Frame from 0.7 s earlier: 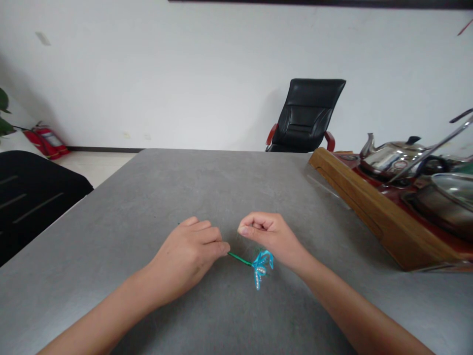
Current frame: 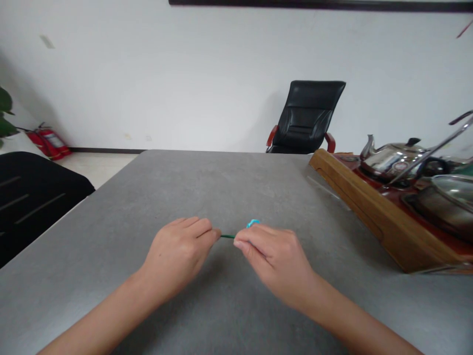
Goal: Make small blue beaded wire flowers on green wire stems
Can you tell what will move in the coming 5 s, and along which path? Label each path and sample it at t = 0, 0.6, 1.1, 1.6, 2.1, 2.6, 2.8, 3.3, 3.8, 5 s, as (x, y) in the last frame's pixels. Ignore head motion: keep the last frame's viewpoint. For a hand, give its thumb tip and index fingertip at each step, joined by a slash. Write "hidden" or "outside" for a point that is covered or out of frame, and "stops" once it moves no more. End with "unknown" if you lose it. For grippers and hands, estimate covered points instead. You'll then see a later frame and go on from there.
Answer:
blue beaded flower on green stem: (248, 229) (238, 222) (210, 192) (226, 209) (235, 217) (241, 220) stops
thin green wrapping thread: hidden hidden (308, 260) (374, 272) stops
left hand: (214, 238)/(218, 239) (220, 233)/(222, 244) (194, 207)/(194, 213) (209, 221)/(212, 233) (225, 229)/(223, 244) (228, 233)/(221, 240) (224, 233)/(218, 239) (220, 234)/(220, 239) stops
right hand: (242, 239)/(236, 249) (233, 251)/(231, 262) (296, 244)/(295, 255) (294, 260)/(287, 245) (223, 229)/(222, 232) (228, 230)/(225, 235) (228, 230)/(225, 234) (231, 227)/(229, 230) stops

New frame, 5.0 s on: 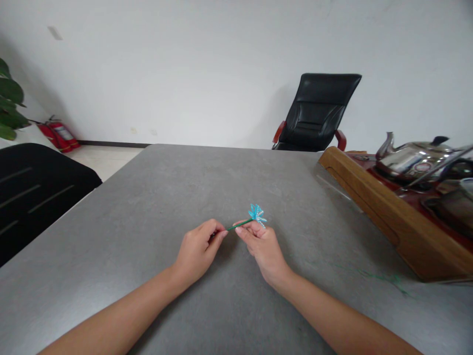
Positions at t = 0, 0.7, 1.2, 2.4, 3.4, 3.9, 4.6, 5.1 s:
blue beaded flower on green stem: (250, 220) (249, 222) (249, 218) (249, 250) (241, 209) (255, 238) (253, 255) (230, 232)
left hand: (224, 233)/(223, 238) (225, 232)/(230, 234) (226, 230)/(230, 233) (221, 242)/(224, 249) (216, 220)/(221, 223) (224, 236)/(229, 242) (226, 246)/(229, 252) (217, 232)/(223, 234)
right hand: (236, 227)/(233, 229) (235, 227)/(232, 229) (234, 229)/(234, 234) (238, 232)/(240, 237) (237, 236)/(233, 244) (238, 228)/(239, 236) (241, 227)/(241, 234) (239, 231)/(236, 238)

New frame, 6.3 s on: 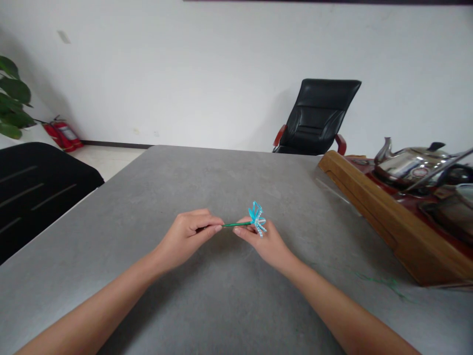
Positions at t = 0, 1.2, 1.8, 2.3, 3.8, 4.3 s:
blue beaded flower on green stem: (250, 223) (231, 233) (241, 215) (243, 213) (247, 240) (241, 218)
left hand: (220, 227)/(225, 232) (218, 234)/(224, 236) (214, 222)/(220, 223) (218, 222)/(223, 226) (221, 239)/(224, 242) (214, 224)/(220, 226)
right hand: (235, 229)/(235, 235) (240, 233)/(237, 240) (237, 239)/(236, 247) (234, 234)/(234, 244) (242, 226)/(241, 234) (240, 236)/(237, 240)

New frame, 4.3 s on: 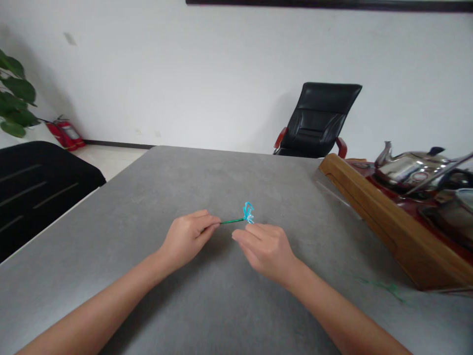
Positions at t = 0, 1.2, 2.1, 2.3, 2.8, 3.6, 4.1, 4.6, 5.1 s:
blue beaded flower on green stem: (242, 219) (256, 252) (233, 234) (242, 222) (240, 212) (256, 254) (247, 238) (238, 213) (246, 223)
thin green wrapping thread: (387, 287) (390, 321) (391, 320) (390, 321) (389, 321) (396, 324) (400, 327) (378, 314) (370, 308)
left hand: (215, 224)/(221, 227) (227, 243)/(230, 251) (219, 234)/(223, 236) (215, 227)/(222, 229) (217, 220)/(222, 224) (226, 246)/(231, 250) (222, 236)/(225, 238) (216, 222)/(221, 222) (220, 233)/(226, 231)
right hand: (240, 236)/(237, 240) (239, 231)/(240, 236) (243, 230)/(243, 236) (241, 235)/(242, 242) (238, 237)/(236, 244) (243, 225)/(245, 231) (244, 225)/(244, 233) (236, 236)/(232, 242) (236, 230)/(236, 235)

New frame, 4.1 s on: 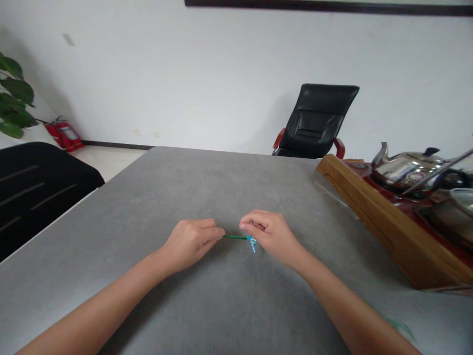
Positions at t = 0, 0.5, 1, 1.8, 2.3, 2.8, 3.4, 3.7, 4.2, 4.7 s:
blue beaded flower on green stem: (245, 239) (237, 213) (245, 224) (248, 230) (250, 236) (256, 254) (230, 232) (237, 215) (242, 218) (256, 254)
thin green wrapping thread: (394, 324) (373, 313) (366, 307) (366, 307) (366, 307) (366, 305) hidden hidden hidden hidden
left hand: (220, 236)/(224, 238) (214, 223)/(219, 223) (218, 233)/(225, 231) (219, 237)/(227, 234) (220, 240)/(227, 238) (223, 249)/(229, 249) (218, 236)/(223, 233) (213, 226)/(219, 224) (217, 228)/(223, 230) (223, 248)/(231, 249)
right hand: (242, 225)/(242, 233) (234, 236)/(230, 242) (234, 231)/(235, 235) (236, 231)/(238, 238) (235, 231)/(236, 237) (236, 235)/(238, 238) (241, 232)/(240, 239) (238, 240)/(239, 248) (236, 235)/(235, 243) (237, 232)/(239, 238)

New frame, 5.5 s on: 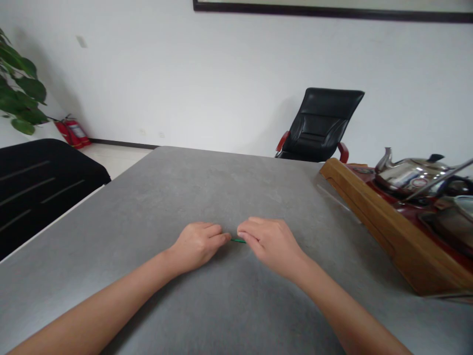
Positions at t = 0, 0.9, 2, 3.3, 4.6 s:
blue beaded flower on green stem: (239, 241) (245, 216) (255, 256) (259, 252) (243, 216)
left hand: (223, 239)/(228, 239) (221, 224)/(225, 228) (228, 248)/(231, 249) (227, 244)/(233, 247) (217, 223)/(222, 222)
right hand: (242, 232)/(241, 240) (236, 238)/(235, 246) (242, 232)/(241, 240) (238, 232)/(240, 237) (236, 238)/(234, 246)

